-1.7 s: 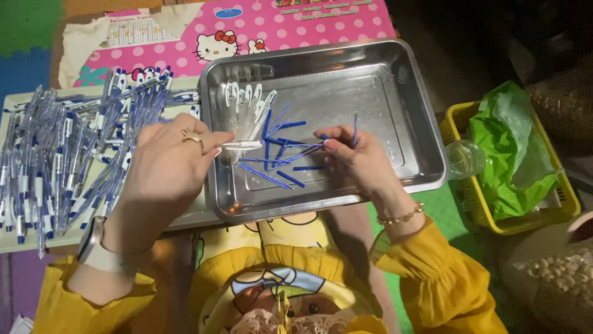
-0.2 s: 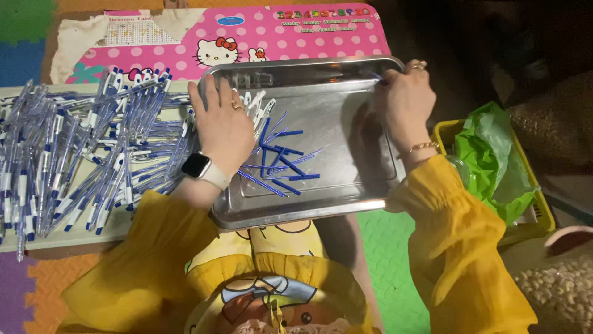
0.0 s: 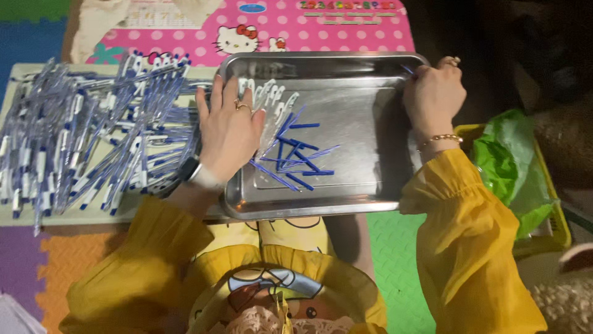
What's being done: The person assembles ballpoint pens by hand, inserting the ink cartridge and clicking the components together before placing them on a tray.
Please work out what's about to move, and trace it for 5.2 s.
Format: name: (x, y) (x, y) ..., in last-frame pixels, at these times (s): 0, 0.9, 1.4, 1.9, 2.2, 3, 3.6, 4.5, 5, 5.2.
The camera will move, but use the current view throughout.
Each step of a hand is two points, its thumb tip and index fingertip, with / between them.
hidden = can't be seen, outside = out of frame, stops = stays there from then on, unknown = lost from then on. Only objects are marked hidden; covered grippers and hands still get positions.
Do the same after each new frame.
clear pen barrel with white clip: hidden (210, 119) (258, 161) (263, 165) (267, 163) (281, 175) (260, 153) (280, 154) (304, 148) (314, 147)
blue ink cartridge: hidden hidden hidden hidden hidden (303, 152) (342, 145) (336, 143) (334, 144) (328, 145)
left hand: (259, 112)/(246, 92) (206, 139)/(205, 123) (247, 178)/(256, 162) (250, 184)/(257, 161) (255, 180)/(262, 154) (263, 191)/(279, 185) (256, 174)/(262, 166) (287, 161)/(279, 163) (298, 147)/(286, 149) (315, 136)/(294, 153)
right hand: (411, 80)/(419, 77) (269, 161)/(258, 157) (272, 165)/(272, 155) (272, 168)/(273, 160) (278, 159)/(278, 154) (321, 128)/(311, 132) (388, 119)/(378, 117) (335, 131)/(338, 142) (329, 131)/(314, 135) (331, 136)/(314, 139)

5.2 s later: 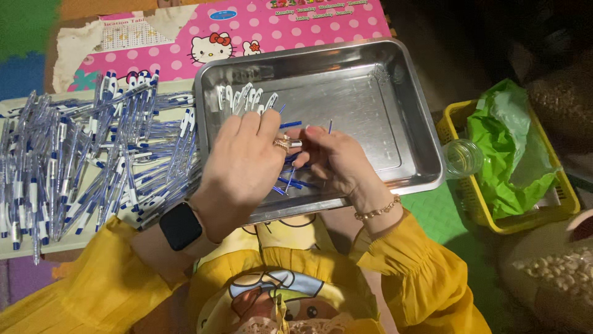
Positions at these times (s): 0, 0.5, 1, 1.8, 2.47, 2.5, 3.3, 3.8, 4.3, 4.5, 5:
clear pen barrel with white clip: (285, 145) (261, 150) (225, 107) hidden hidden hidden hidden hidden hidden hidden hidden
clear pen barrel with white clip: hidden hidden hidden (148, 94) (228, 168) (229, 168) (240, 170) (242, 174) (256, 181) (261, 185) (268, 149)
blue ink cartridge: (300, 141) (288, 145) (301, 144) (301, 144) (301, 144) (301, 144) (301, 144) (301, 144) (301, 144) hidden hidden
left hand: (284, 133)/(267, 153) (258, 151)/(240, 149) (228, 112)/(221, 104) (150, 109)/(146, 104) (223, 186)/(235, 173) (224, 187)/(237, 174) (227, 189)/(234, 170) (237, 192)/(238, 172) (238, 195)/(258, 181) (235, 199)/(258, 185) (267, 157)/(264, 152)
right hand: (307, 131)/(291, 136) (307, 149)/(305, 148) (391, 63)/(390, 61) (312, 141)/(313, 149) (243, 170)/(241, 160) (243, 170)/(242, 160) (250, 170)/(250, 166) (254, 170)/(255, 164) (286, 139)/(266, 139) (323, 121)/(300, 119) (302, 132)/(281, 136)

